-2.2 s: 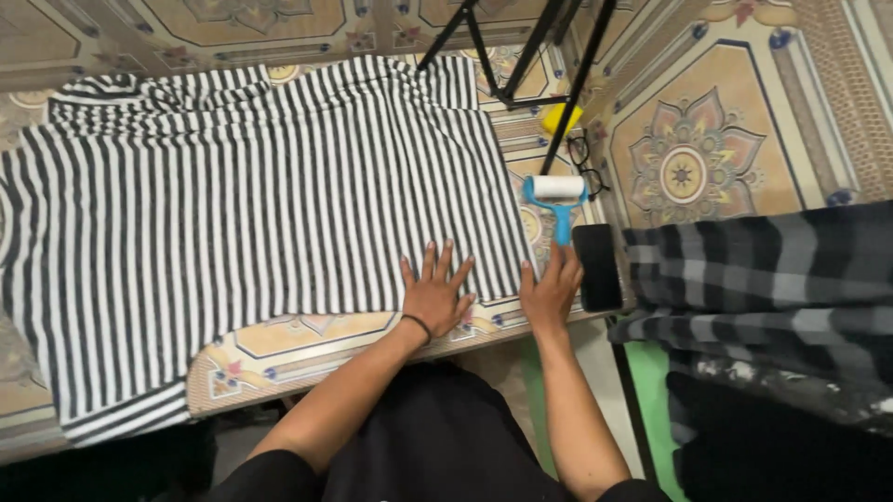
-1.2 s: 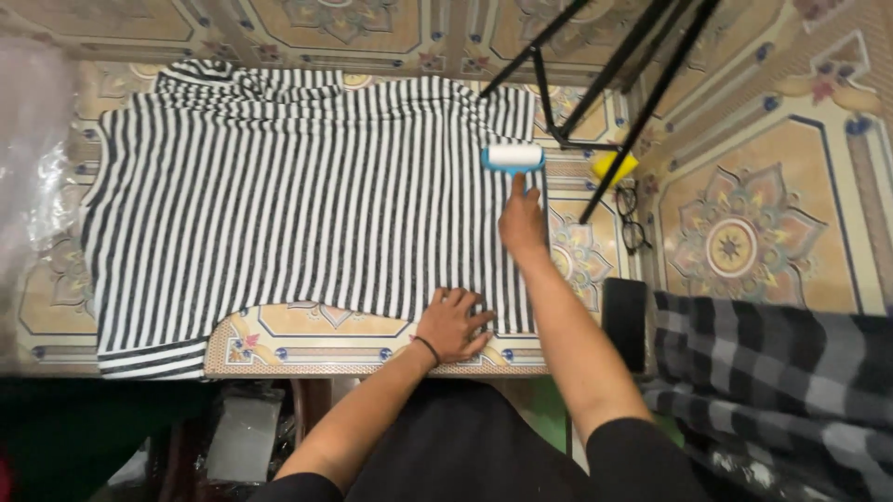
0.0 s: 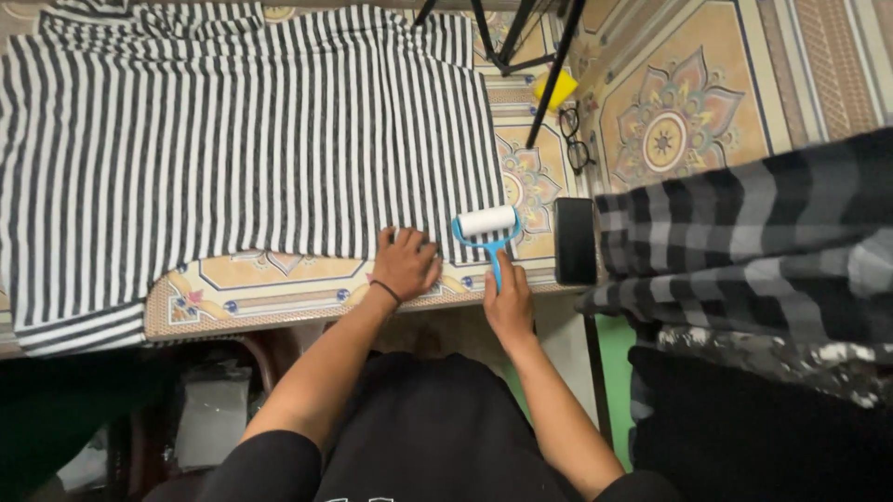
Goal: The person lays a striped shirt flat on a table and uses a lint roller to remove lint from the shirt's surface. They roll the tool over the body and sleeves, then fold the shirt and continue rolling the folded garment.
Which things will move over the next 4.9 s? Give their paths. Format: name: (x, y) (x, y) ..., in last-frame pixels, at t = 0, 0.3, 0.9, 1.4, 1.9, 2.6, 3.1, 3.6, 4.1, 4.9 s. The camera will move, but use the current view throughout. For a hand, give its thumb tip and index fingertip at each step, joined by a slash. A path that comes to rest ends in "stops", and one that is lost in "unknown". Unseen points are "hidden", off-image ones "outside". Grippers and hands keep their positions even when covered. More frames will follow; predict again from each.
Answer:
blue lint roller: (488, 233) (501, 255) (440, 192) (397, 102) (393, 119) (472, 220) (348, 221) (207, 225) (241, 220) (432, 195)
left hand: (438, 259)/(431, 254) (425, 250)/(420, 243) (418, 260)/(414, 252) (423, 262)/(416, 262) (422, 260)/(416, 257) (367, 243)/(370, 242) (271, 260)/(267, 252) (170, 246)/(174, 241) (178, 232)/(161, 237) (361, 234)/(352, 211)
right hand: (489, 275)/(497, 250) (522, 291)/(532, 267) (454, 230)/(460, 209) (407, 139)/(418, 122) (401, 162)/(414, 140) (508, 239)/(496, 218) (393, 230)/(372, 213) (260, 237)/(236, 219) (294, 226)/(268, 212) (464, 222)/(457, 198)

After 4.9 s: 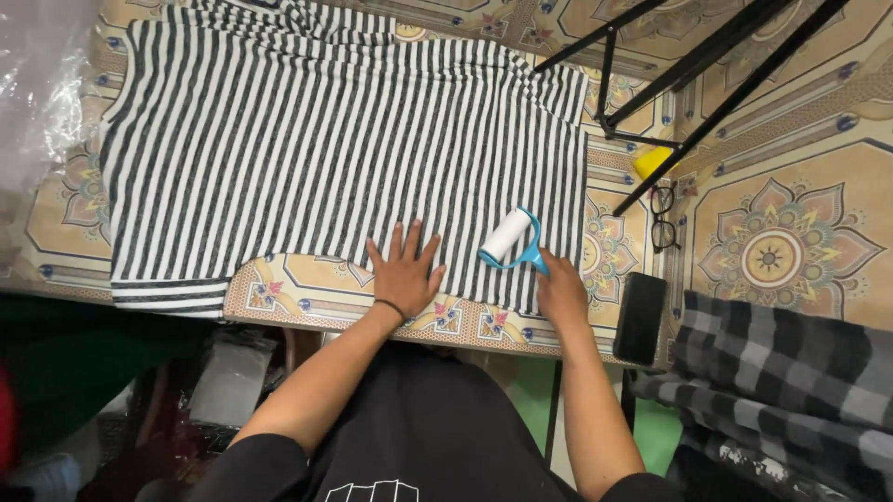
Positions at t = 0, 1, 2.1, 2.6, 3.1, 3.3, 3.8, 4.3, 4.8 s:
blue lint roller: (516, 243) (348, 152) (494, 150) (442, 132) (350, 107) (322, 99) (234, 77) (138, 47) (202, 76)
left hand: (444, 267)/(438, 240) (325, 217)/(313, 187) (307, 162)/(286, 140) (321, 176)/(302, 153) (273, 180)/(254, 157) (212, 174)/(186, 155) (195, 178)/(170, 164) stops
right hand: (542, 276)/(539, 251) (388, 173)/(372, 153) (523, 169)/(516, 145) (480, 150)/(467, 130) (389, 124)/(374, 104) (364, 120)/(346, 99) (275, 96)/(262, 76) (181, 72)/(170, 45) (236, 98)/(231, 72)

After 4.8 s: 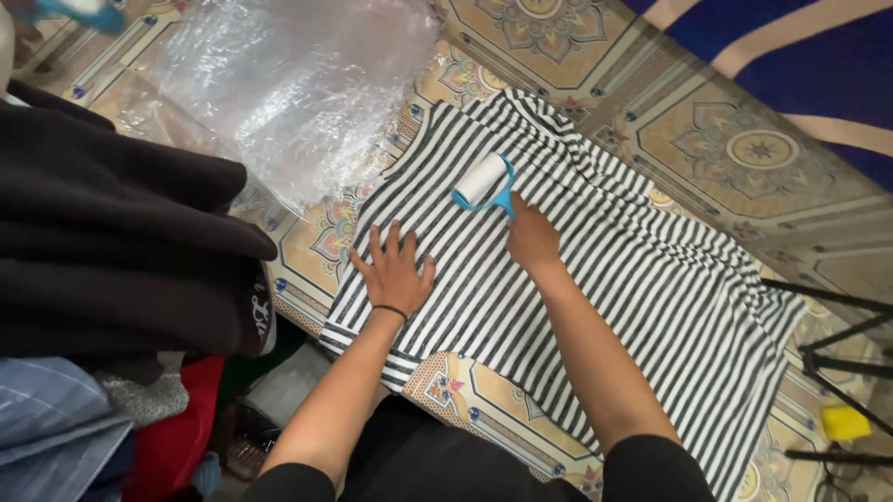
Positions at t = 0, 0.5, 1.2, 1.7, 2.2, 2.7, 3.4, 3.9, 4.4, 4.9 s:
blue lint roller: (488, 188) (529, 280) (492, 263) (395, 206) (400, 221) (455, 308) (420, 285) (371, 289) (419, 322) (557, 392)
left hand: (427, 258)/(410, 236) (428, 261)/(410, 237) (396, 291)/(381, 273) (378, 296)/(372, 293) (375, 296)/(368, 294) (373, 296)/(369, 292) (386, 318)/(377, 305) (378, 329)/(341, 305) (381, 305)/(358, 286) (442, 356)/(424, 324)
right hand: (510, 220)/(512, 193) (561, 314)/(555, 285) (521, 295)/(514, 267) (429, 237)/(418, 206) (422, 258)/(424, 227) (486, 335)/(481, 308) (448, 321)/(443, 291) (393, 331)/(391, 298) (445, 359)/(439, 329) (577, 445)/(579, 408)

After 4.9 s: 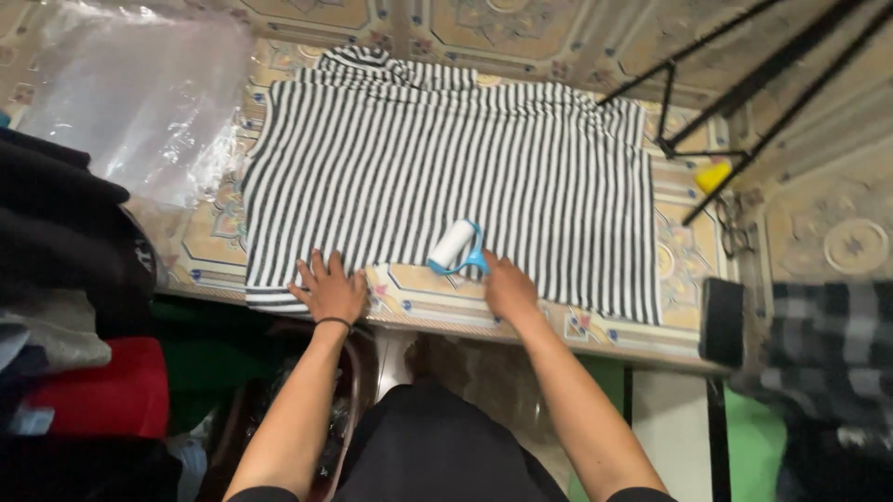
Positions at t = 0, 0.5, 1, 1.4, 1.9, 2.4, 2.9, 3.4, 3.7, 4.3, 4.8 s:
blue lint roller: (460, 251) (523, 292) (600, 309) (670, 276) (691, 245) stops
black and white striped shirt: (449, 188) (449, 188) (449, 188) (449, 188) (449, 188) (434, 167) (445, 152) (440, 120) (441, 101) (428, 115) (416, 115)
left hand: (359, 272)/(336, 255) (432, 320)/(419, 292) (522, 328)/(524, 295) (538, 322)/(535, 294) (446, 287)/(448, 271) (380, 262)/(375, 249) (433, 219)/(429, 202) (456, 157)/(446, 148) (458, 128)/(451, 121) (418, 121)/(417, 105) (385, 166)/(384, 151)
right hand: (492, 282)/(482, 254) (535, 331)/(537, 301) (590, 346)/(612, 326) (662, 306)/(681, 294) (498, 277)/(516, 248) (415, 235)/(425, 209) (430, 178)/(430, 180) (440, 119)/(437, 125) (444, 90)/(438, 97) (396, 202)/(407, 175) (384, 275)/(387, 236)

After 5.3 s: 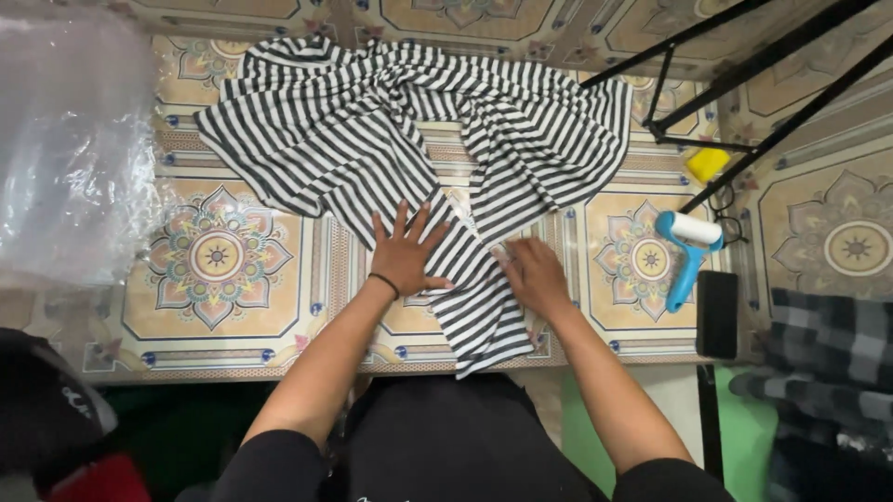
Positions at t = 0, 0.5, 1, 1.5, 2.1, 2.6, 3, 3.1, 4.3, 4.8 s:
blue lint roller: (691, 247) (691, 247) (691, 247) (691, 247) (691, 247) (691, 247) (691, 247) (691, 247) (632, 330) (631, 345)
black and white striped shirt: (398, 146) (398, 141) (405, 162) (411, 166) (404, 155) (401, 151) (407, 157) stops
left hand: (454, 285)/(445, 225) (466, 294)/(450, 227) (497, 298)/(467, 236) (489, 263)/(475, 237) (494, 230)/(479, 181) (496, 250)/(471, 210) (517, 275)/(508, 244) (546, 298)/(534, 268) (527, 296)/(521, 283) (520, 294)/(517, 284)
right hand: (503, 265)/(504, 245) (507, 241)/(535, 203) (509, 360)/(504, 295) (608, 303)/(616, 272) (652, 293)/(664, 279) (541, 288)/(557, 259) (624, 291)/(664, 272) (653, 283)/(704, 266) (659, 354)/(657, 336) (656, 372)/(657, 355)

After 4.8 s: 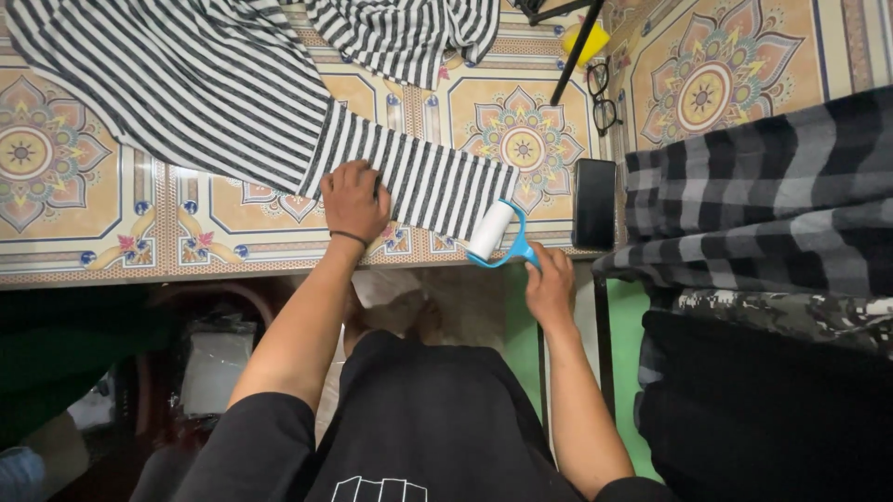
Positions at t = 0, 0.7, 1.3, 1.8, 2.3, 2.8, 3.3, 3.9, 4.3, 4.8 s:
blue lint roller: (502, 238) (461, 183) (286, 95) (281, 85) (376, 149) (323, 154) (222, 141) (180, 72) (244, 94) (240, 49)
black and white striped shirt: (258, 63) (258, 63) (258, 63) (258, 63) (258, 63) (258, 63) (258, 63) (221, 24) (205, 24) (205, 24)
left hand: (380, 187)/(377, 178) (349, 181)/(346, 172) (261, 177)/(240, 168) (252, 177)/(231, 176) (248, 178)/(229, 176) (184, 176)/(183, 173) (137, 200)/(154, 192) (160, 141)/(146, 127) (133, 148)/(121, 133) (138, 164)/(107, 138)
right hand: (529, 265)/(527, 245) (491, 207)/(488, 185) (318, 124)/(319, 97) (310, 121)/(317, 95) (408, 165)/(404, 145) (363, 169)/(355, 150) (266, 156)/(261, 136) (224, 98)/(222, 79) (277, 117)/(283, 96) (268, 91)/(269, 59)

